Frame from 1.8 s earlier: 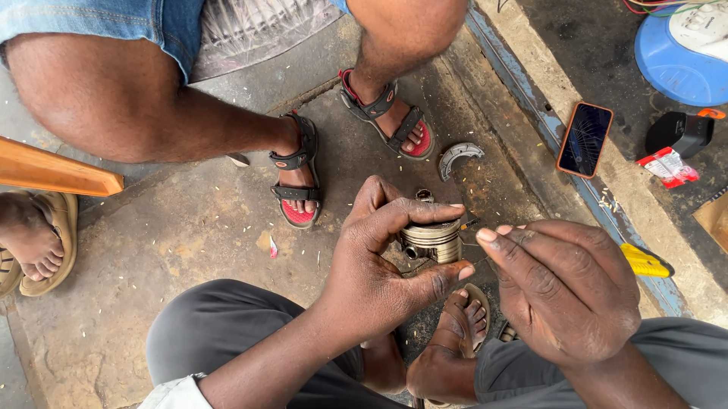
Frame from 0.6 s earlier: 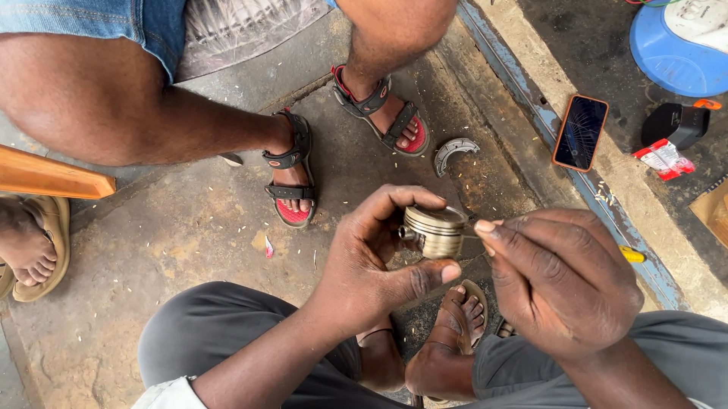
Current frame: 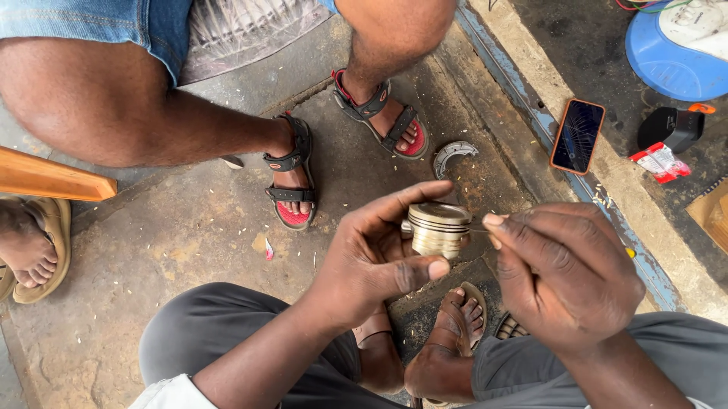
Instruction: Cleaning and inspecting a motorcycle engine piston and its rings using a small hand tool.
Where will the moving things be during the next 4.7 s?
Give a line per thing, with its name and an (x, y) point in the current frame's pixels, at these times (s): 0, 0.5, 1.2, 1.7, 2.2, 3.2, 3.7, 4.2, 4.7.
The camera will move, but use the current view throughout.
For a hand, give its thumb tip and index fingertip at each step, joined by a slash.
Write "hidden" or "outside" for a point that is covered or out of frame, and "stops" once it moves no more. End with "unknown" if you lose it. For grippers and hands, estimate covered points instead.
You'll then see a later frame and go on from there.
metal engine piston: (438, 229) (433, 225) (424, 228) (425, 224) (428, 224) (436, 222) (433, 216) (440, 225) (434, 226)
thin metal pick tool: (479, 231) (468, 233) (456, 237) (456, 238) (460, 235) (475, 231) (494, 226) (482, 234) (473, 233)
left hand: (445, 274)/(448, 186) (437, 271)/(443, 181) (438, 261)/(451, 183) (431, 255)/(439, 165) (462, 265)/(435, 162) (431, 246)/(443, 180) (414, 222)/(447, 171) (410, 215)/(448, 187) (418, 234)/(427, 189)
right hand: (492, 233)/(494, 226) (478, 234)/(484, 226) (476, 238)/(472, 232) (474, 239)/(473, 230) (474, 240)/(475, 231) (486, 235)/(488, 233) (514, 228)/(524, 225) (502, 233)/(506, 232) (492, 229)/(493, 227)

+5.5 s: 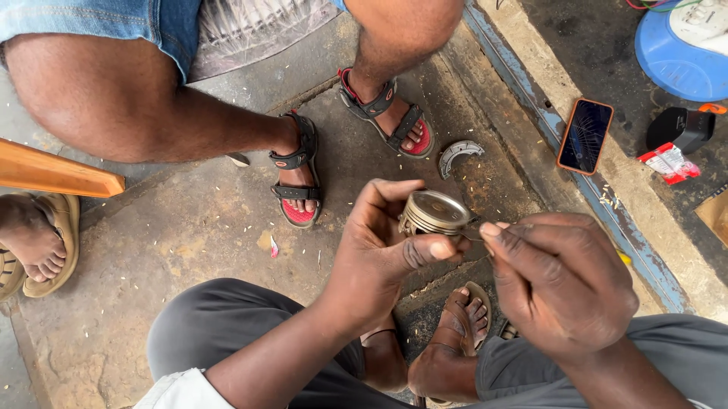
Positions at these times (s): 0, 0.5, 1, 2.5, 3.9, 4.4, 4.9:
metal engine piston: (436, 217) (451, 227) (450, 229) (417, 208) (419, 208) (415, 199) (426, 208)
thin metal pick tool: (473, 231) (475, 242) (481, 231) (452, 223) hidden (449, 217) hidden
left hand: (445, 243)/(425, 191) (437, 239)/(461, 197) (433, 230)/(466, 194) (433, 235)/(434, 180) (424, 229)/(406, 175) (425, 220)/(413, 182) (428, 222)/(424, 188)
right hand: (488, 238)/(490, 229) (488, 246)/(488, 244) (498, 232)/(498, 227) (478, 236)/(467, 214) (458, 239)/(454, 217) (469, 231)/(462, 215) (470, 227)/(464, 218)

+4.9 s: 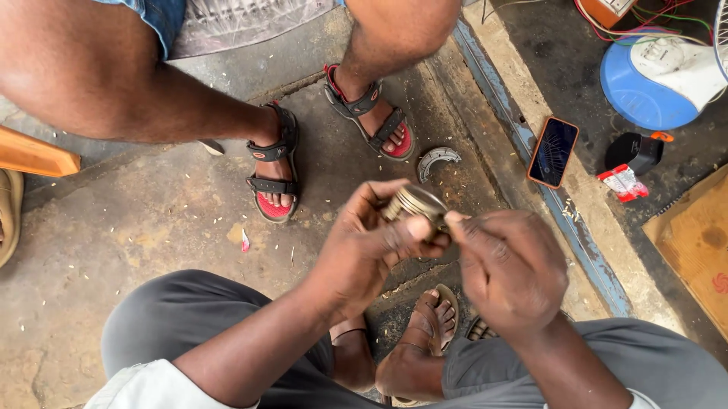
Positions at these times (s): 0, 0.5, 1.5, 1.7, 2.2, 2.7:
left hand: (419, 221)/(414, 188) (425, 226)/(420, 193) (421, 212)/(421, 184) (422, 214)/(422, 183) (429, 223)/(429, 190) (434, 226)/(429, 196)
right hand: (457, 229)/(455, 219) (459, 232)/(458, 223) (464, 224)/(469, 217) stops

